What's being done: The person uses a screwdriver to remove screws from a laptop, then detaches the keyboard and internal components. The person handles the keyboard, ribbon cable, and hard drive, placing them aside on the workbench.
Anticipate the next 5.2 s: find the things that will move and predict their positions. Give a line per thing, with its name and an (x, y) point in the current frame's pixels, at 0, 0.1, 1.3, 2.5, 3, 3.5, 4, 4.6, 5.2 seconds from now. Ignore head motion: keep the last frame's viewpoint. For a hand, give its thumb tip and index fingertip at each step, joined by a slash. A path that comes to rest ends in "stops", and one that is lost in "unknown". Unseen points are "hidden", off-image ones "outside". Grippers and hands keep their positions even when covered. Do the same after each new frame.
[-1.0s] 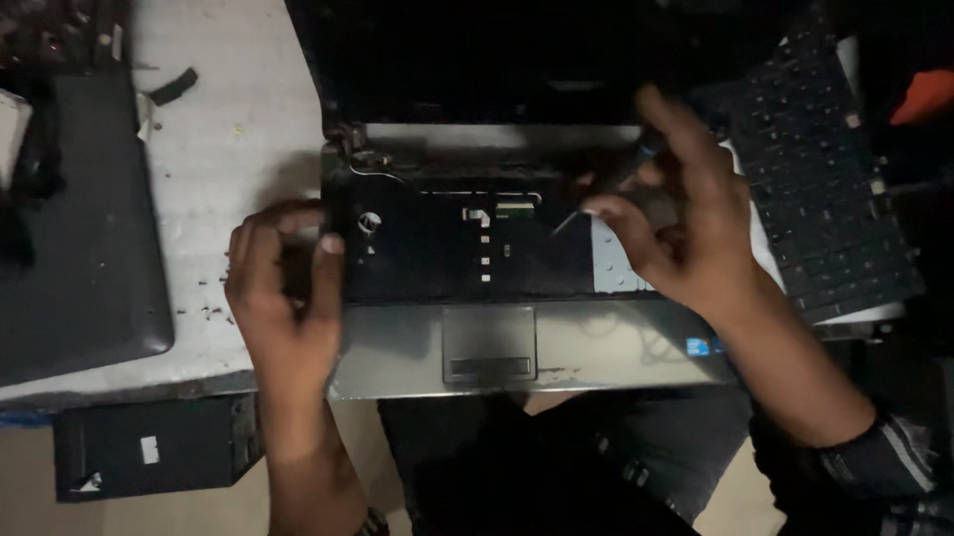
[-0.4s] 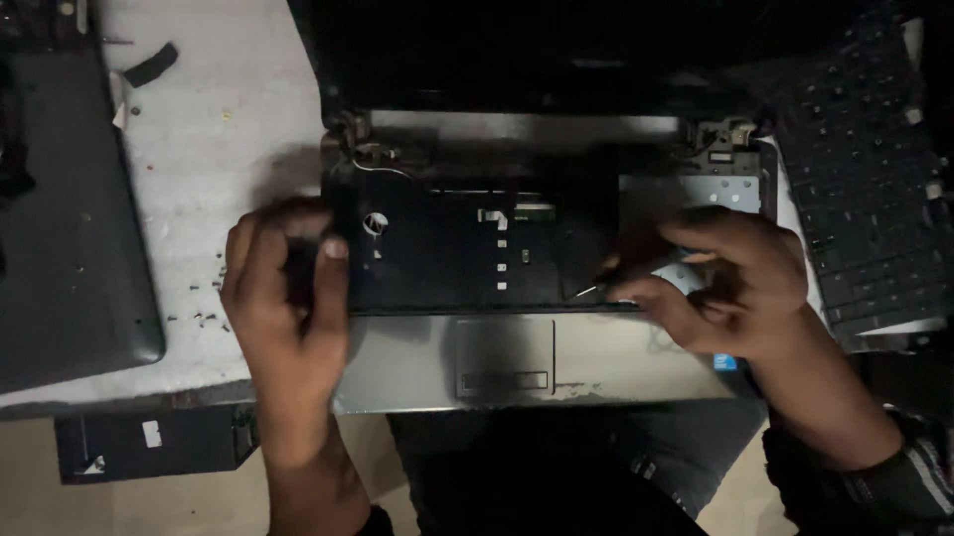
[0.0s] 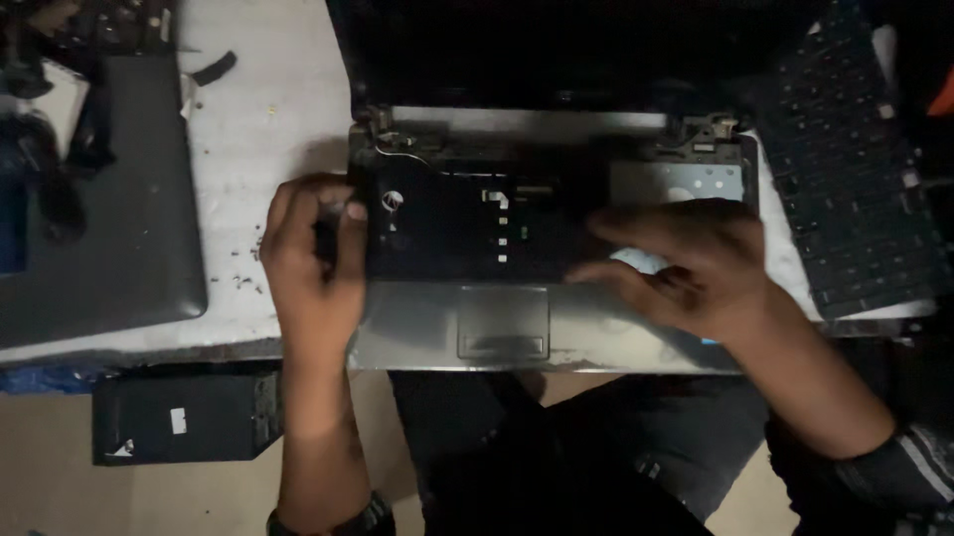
small dark-handled screwdriver: (611, 253) (598, 247) hidden (600, 223) (562, 163) (378, 170) (379, 172) (396, 148) (359, 190)
left hand: (351, 209)/(348, 197) (347, 196)/(346, 186) (565, 220)/(571, 186) (534, 254)/(537, 211) (279, 238)/(295, 216) (265, 253)/(251, 221) stops
right hand: (591, 276)/(610, 219) (569, 269)/(593, 223) (561, 224)/(550, 174) (591, 205)/(624, 125) (567, 139)/(621, 50) (375, 185)/(344, 88) (365, 193)/(363, 101) (360, 166)/(376, 80) (345, 202)/(327, 152)

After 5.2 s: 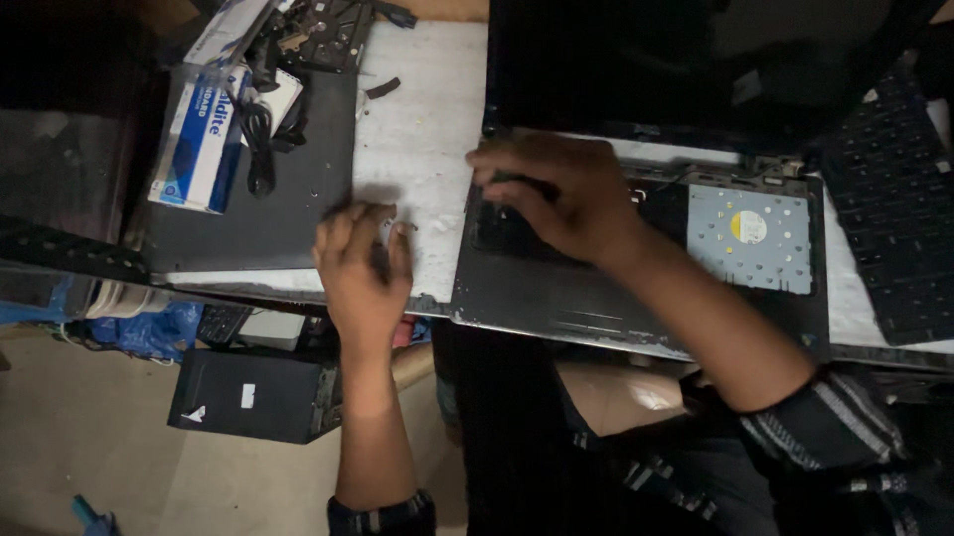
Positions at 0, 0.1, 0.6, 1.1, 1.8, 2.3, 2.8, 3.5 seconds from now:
small dark-handled screwdriver: (499, 179) (501, 175) (495, 174) hidden hidden (476, 177) (490, 156) (510, 155)
left hand: (399, 232)/(392, 209) (405, 230)/(404, 205) (485, 199)/(501, 179) (486, 191)/(498, 174) (485, 189)/(481, 159) (487, 187)/(486, 166) (487, 183)/(488, 154) (468, 213)/(483, 189)
right hand: (487, 186)/(482, 148) (486, 189)/(467, 152) (485, 184)/(475, 146) (479, 181)/(461, 150) (477, 183)/(448, 138) (479, 185)/(465, 134) (492, 163)/(463, 117) (511, 153)/(500, 89)

